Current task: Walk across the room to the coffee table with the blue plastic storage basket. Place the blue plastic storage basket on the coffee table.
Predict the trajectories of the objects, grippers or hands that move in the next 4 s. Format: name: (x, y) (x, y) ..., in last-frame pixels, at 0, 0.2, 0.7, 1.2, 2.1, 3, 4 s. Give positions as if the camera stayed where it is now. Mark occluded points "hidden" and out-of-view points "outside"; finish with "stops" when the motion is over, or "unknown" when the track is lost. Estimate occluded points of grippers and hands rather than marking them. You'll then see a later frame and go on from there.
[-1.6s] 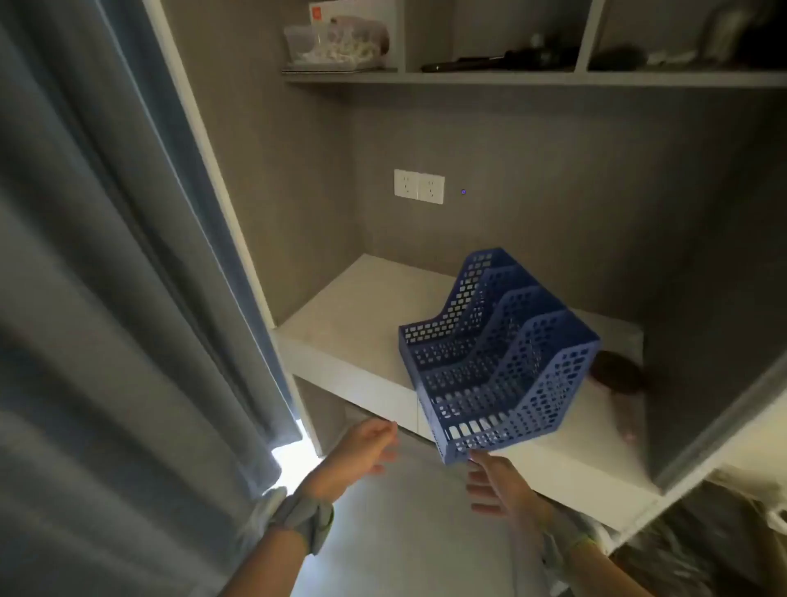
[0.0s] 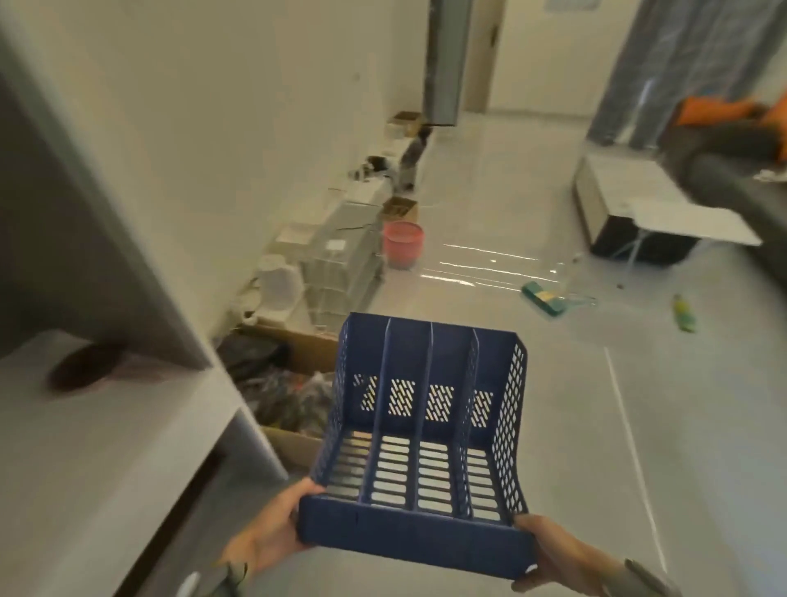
blue plastic storage basket: hidden (464, 407) (547, 279) (687, 223) (723, 166) (735, 153) (710, 162)

